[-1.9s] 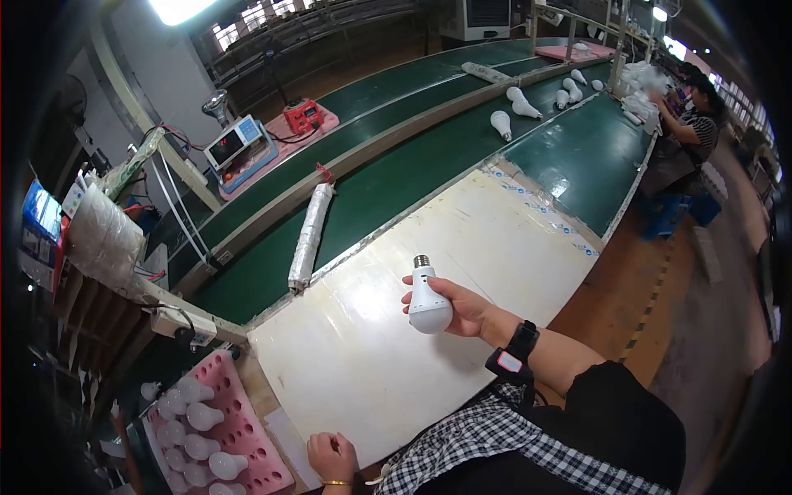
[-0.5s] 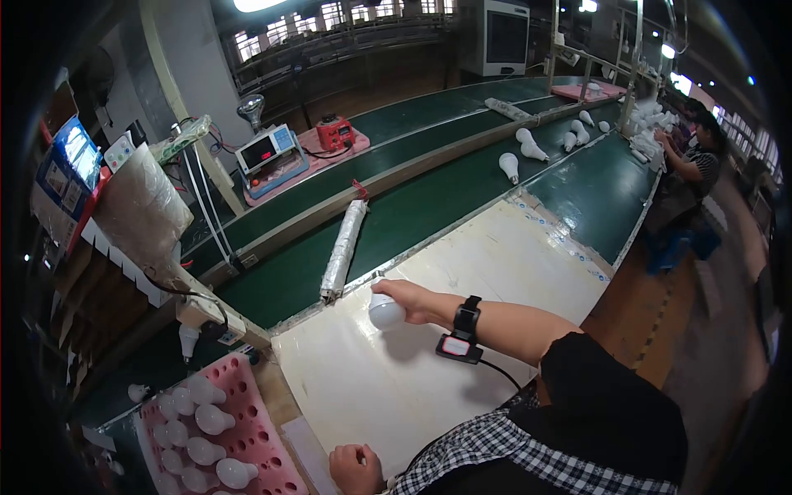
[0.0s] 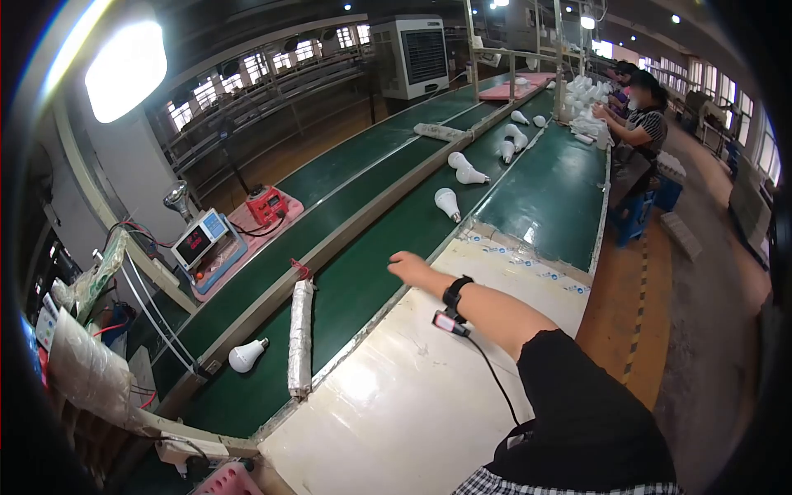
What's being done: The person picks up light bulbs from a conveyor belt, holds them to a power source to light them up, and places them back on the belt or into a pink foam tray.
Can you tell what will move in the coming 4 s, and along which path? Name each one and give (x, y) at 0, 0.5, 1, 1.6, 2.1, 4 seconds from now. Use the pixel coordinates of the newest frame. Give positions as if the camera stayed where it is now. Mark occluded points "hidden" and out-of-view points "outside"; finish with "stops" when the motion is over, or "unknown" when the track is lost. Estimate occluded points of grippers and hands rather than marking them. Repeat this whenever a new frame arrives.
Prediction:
white light bulb: (447, 203) (427, 257) (410, 301) (393, 393) (381, 400) (234, 429)

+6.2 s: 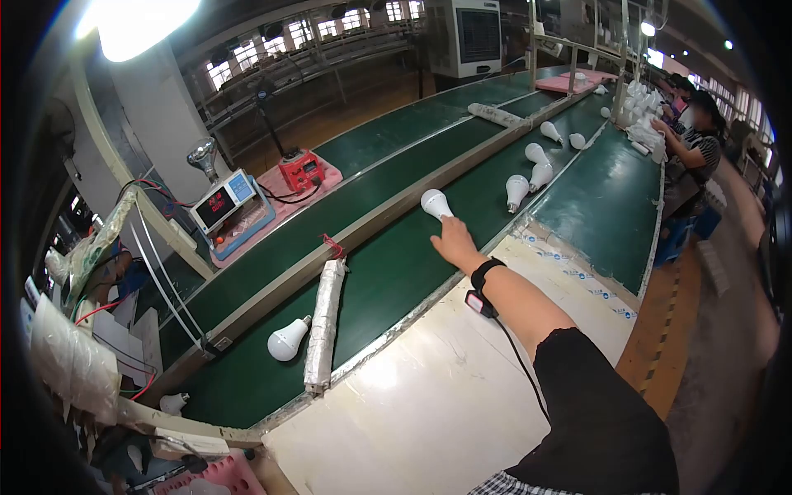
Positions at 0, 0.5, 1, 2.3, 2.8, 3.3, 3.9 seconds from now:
white light bulb: hidden hidden (464, 404) (276, 368) stops
white light bulb: (516, 191) (516, 191) (516, 191) (516, 191) hidden hidden (402, 422)

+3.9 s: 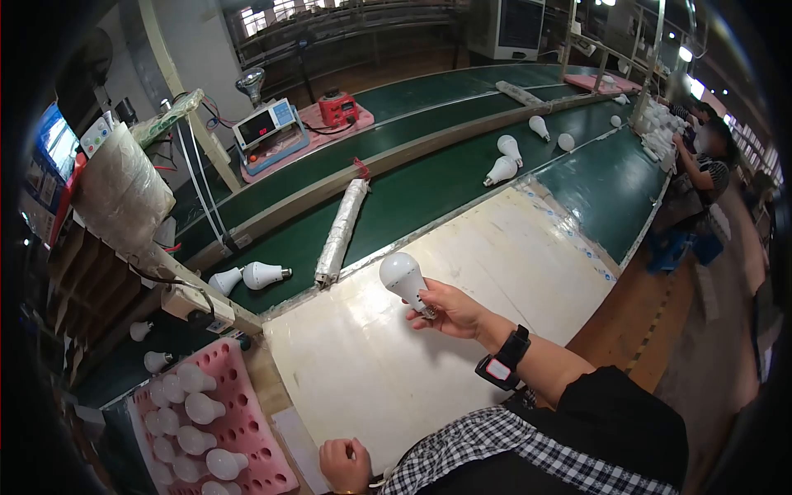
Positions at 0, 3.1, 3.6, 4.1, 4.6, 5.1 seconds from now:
white light bulb: (405, 280) (304, 237) stops
white light bulb: (501, 171) hidden hidden (486, 306) (465, 302) (291, 203)
white light bulb: (509, 147) (509, 147) (509, 147) (509, 147) (509, 147) (457, 180)

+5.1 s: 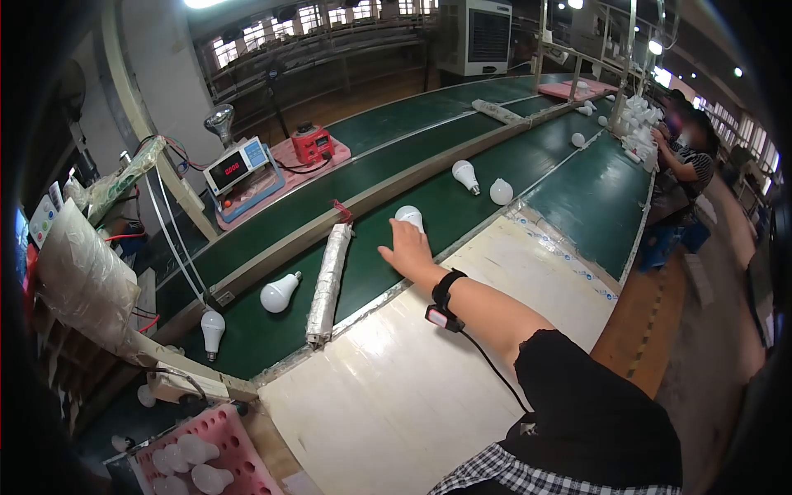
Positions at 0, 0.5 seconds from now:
white light bulb: (417, 235) (407, 260)

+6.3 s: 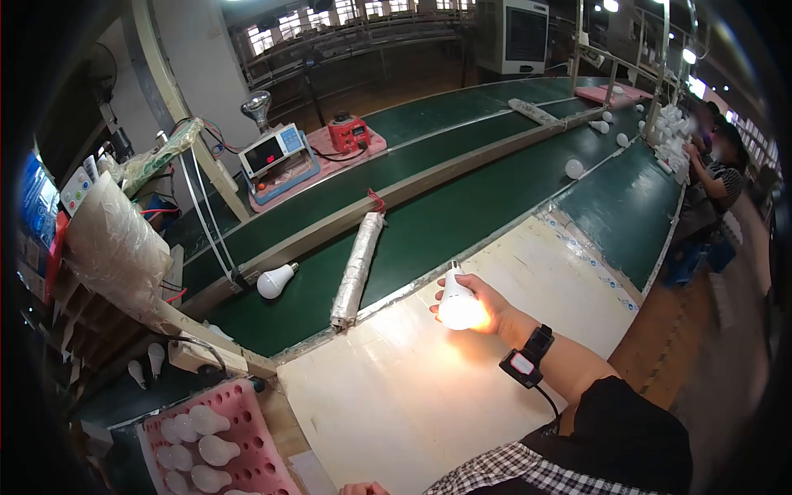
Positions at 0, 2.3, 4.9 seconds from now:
white light bulb: (459, 301) (600, 418) (600, 418)

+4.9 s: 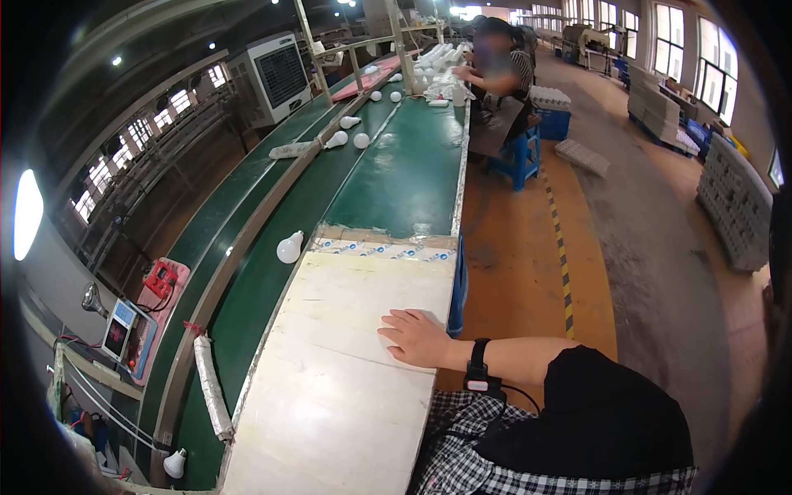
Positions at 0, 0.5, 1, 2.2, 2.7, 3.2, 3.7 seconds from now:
white light bulb: (290, 247) (290, 247) (290, 247) (290, 247) (192, 339) (156, 469) outside

